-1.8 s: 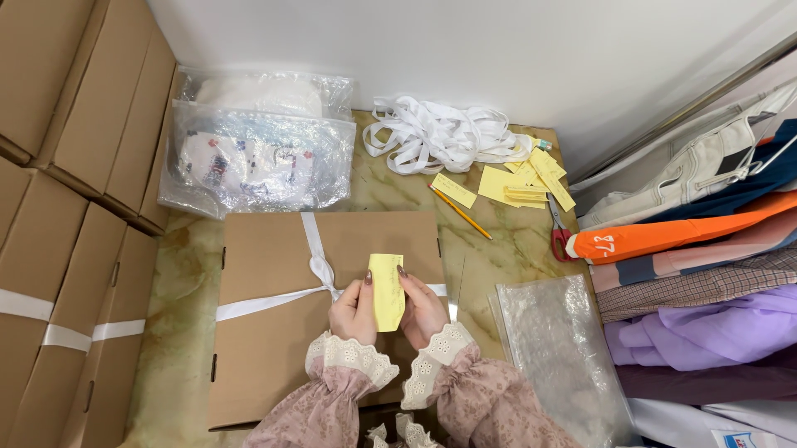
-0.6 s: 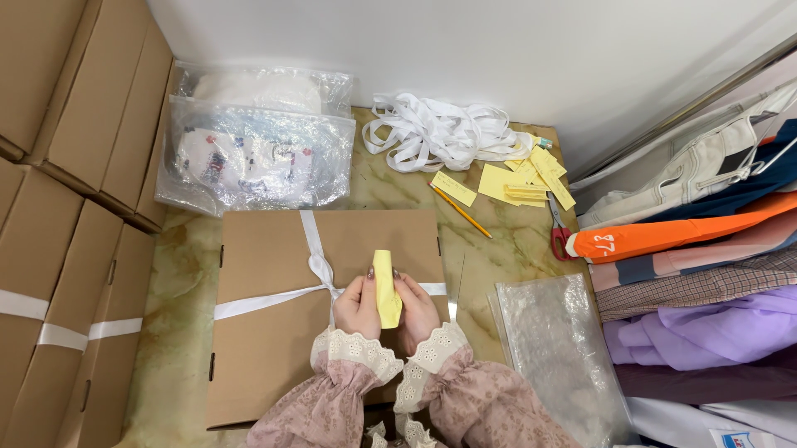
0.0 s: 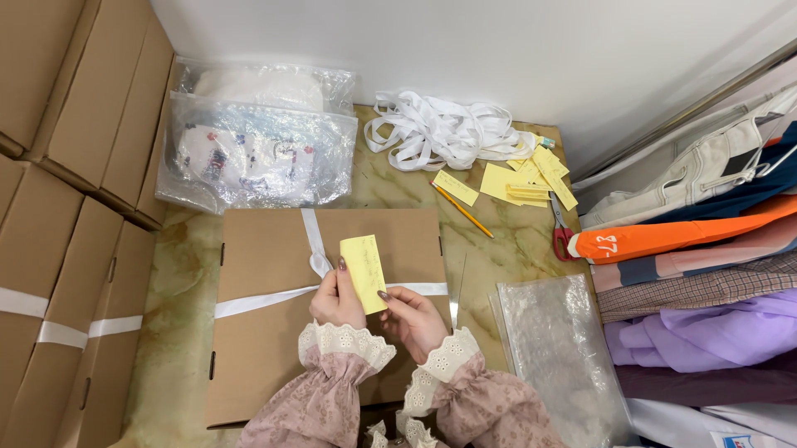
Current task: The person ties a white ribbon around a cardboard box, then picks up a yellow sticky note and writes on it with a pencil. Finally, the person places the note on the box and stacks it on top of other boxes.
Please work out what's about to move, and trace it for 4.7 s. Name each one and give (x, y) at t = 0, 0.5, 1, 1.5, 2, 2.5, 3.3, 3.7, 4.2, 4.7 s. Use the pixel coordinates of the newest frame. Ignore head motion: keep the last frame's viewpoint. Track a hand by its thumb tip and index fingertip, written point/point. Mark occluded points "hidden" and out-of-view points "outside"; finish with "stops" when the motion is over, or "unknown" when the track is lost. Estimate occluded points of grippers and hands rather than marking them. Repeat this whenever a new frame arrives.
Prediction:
yellow paper note: (365, 274) (370, 274) (384, 274) (390, 279) (394, 294) (399, 291) (403, 294) (408, 288) (407, 283) (401, 263)
left hand: (340, 264)/(357, 279) (350, 269)/(369, 285) (370, 272)/(380, 287) (384, 272)/(382, 294) (393, 285)/(383, 301) (397, 294)/(376, 285) (396, 304)/(392, 305) (394, 305)/(390, 313) (390, 297)/(382, 306) (376, 266)/(371, 269)
right hand: (382, 295)/(376, 295) (381, 288)/(373, 294) (381, 299)/(379, 287) (397, 289)/(390, 284) (399, 273)/(396, 280) (405, 266)/(408, 277) (395, 274)/(403, 282) (405, 269)/(408, 273) (400, 271)/(404, 279) (415, 261)/(425, 267)

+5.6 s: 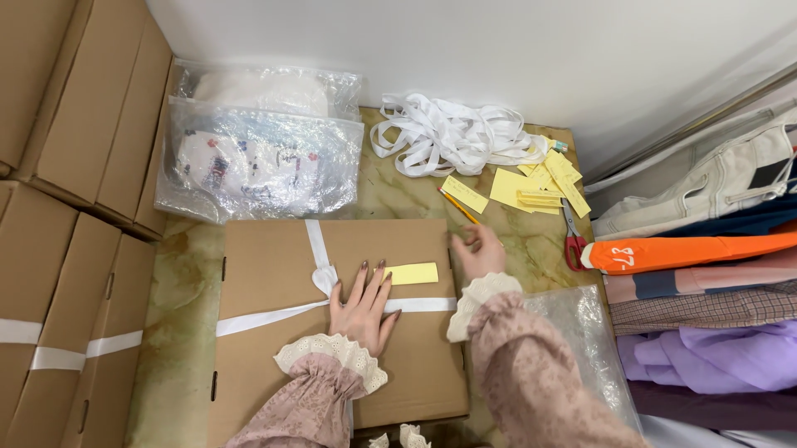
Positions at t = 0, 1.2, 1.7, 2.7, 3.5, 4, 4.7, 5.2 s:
orange-yellow pencil: (467, 215) (462, 225) (487, 260) (432, 265) stops
right hand: (452, 241)/(463, 230) (475, 254)/(483, 252) (430, 243)/(436, 249) (382, 253)/(390, 270) (377, 257)/(389, 273) (381, 257)/(391, 273) stops

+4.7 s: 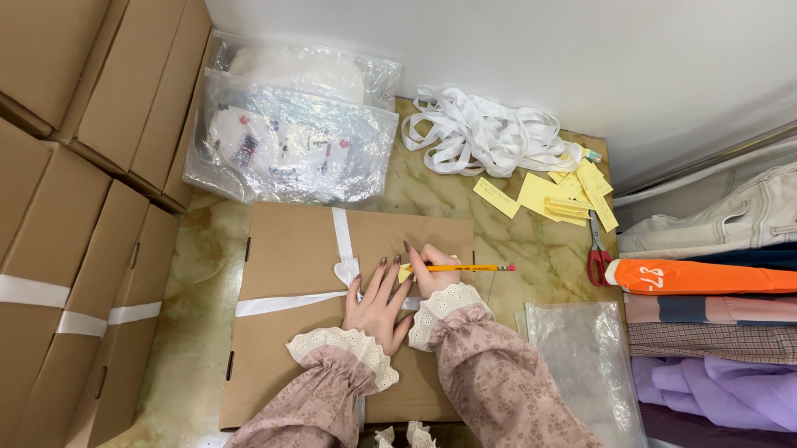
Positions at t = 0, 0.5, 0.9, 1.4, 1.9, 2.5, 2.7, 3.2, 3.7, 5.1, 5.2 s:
orange-yellow pencil: (461, 268) (460, 266) (462, 265) (462, 266) (465, 268) (474, 266) stops
right hand: (410, 249)/(419, 269) (411, 249)/(419, 271) (413, 248)/(421, 270) (413, 249)/(421, 270) (416, 247)/(423, 271) (418, 247)/(426, 268) (416, 249)/(426, 267) (419, 247)/(427, 269) (421, 247)/(430, 268) stops

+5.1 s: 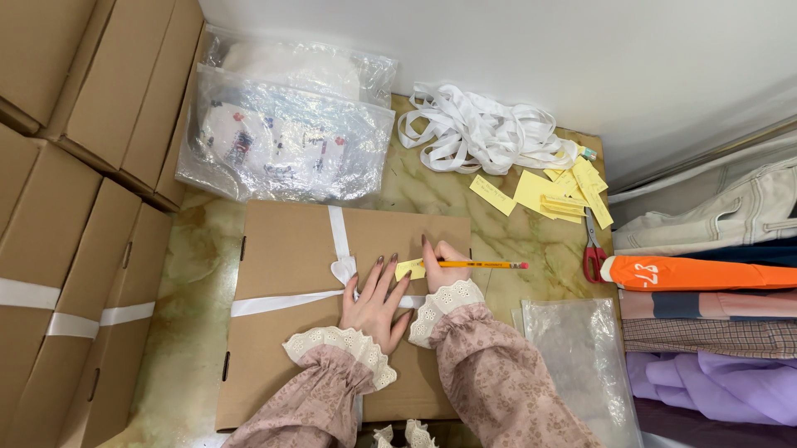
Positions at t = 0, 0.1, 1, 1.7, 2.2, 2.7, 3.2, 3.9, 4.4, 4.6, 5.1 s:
orange-yellow pencil: (474, 264) (475, 264) (487, 265) (482, 265) (483, 264) (484, 264) (490, 265) stops
right hand: (425, 242)/(431, 266) (424, 244)/(431, 266) (434, 242)/(439, 264) (429, 244)/(436, 264) (429, 243)/(436, 266) (430, 241)/(438, 263) (436, 241)/(442, 262) stops

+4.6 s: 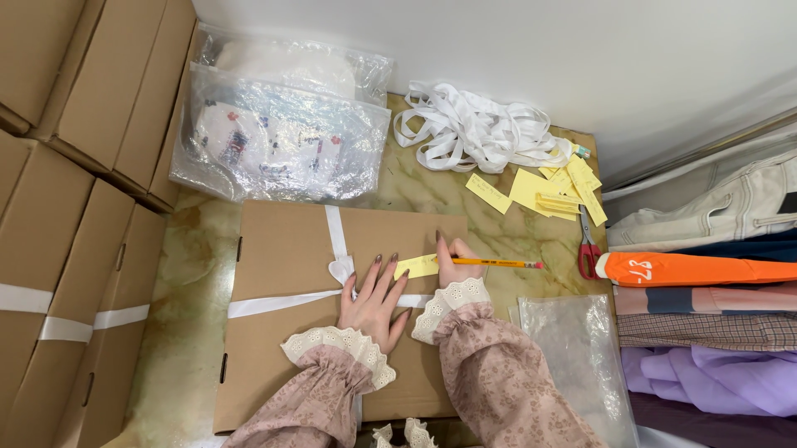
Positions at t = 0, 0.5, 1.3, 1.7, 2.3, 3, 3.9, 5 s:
orange-yellow pencil: (489, 263) (491, 262) (493, 263) (493, 264) (511, 262) (458, 270) (457, 271) (463, 272)
right hand: (438, 238)/(444, 261) (438, 238)/(444, 259) (441, 238)/(446, 260) (442, 238)/(446, 260) (452, 236)/(449, 246) (402, 258)/(411, 270) (402, 258)/(413, 274) (409, 252)/(418, 274)

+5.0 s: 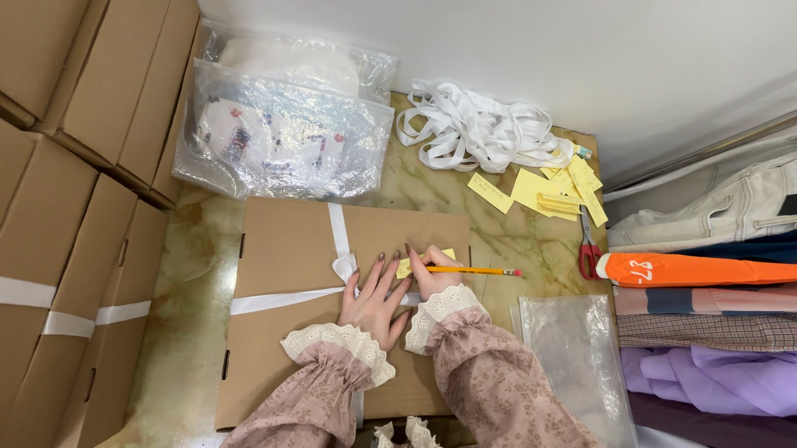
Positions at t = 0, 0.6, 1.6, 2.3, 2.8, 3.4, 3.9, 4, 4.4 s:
yellow paper note: (426, 263) (426, 263) (426, 263) (426, 263) (427, 264) (429, 264) (428, 267) (429, 272) (427, 282)
orange-yellow pencil: (466, 270) (464, 268) (467, 267) (473, 264) (519, 246) (472, 228) stops
right hand: (411, 250)/(420, 272) (413, 252)/(422, 273) (414, 250)/(423, 270) (422, 248)/(427, 271) (470, 226)/(473, 245) (476, 240)/(487, 238) (438, 265)/(440, 250) (437, 267)/(440, 255) (433, 282)/(435, 270)

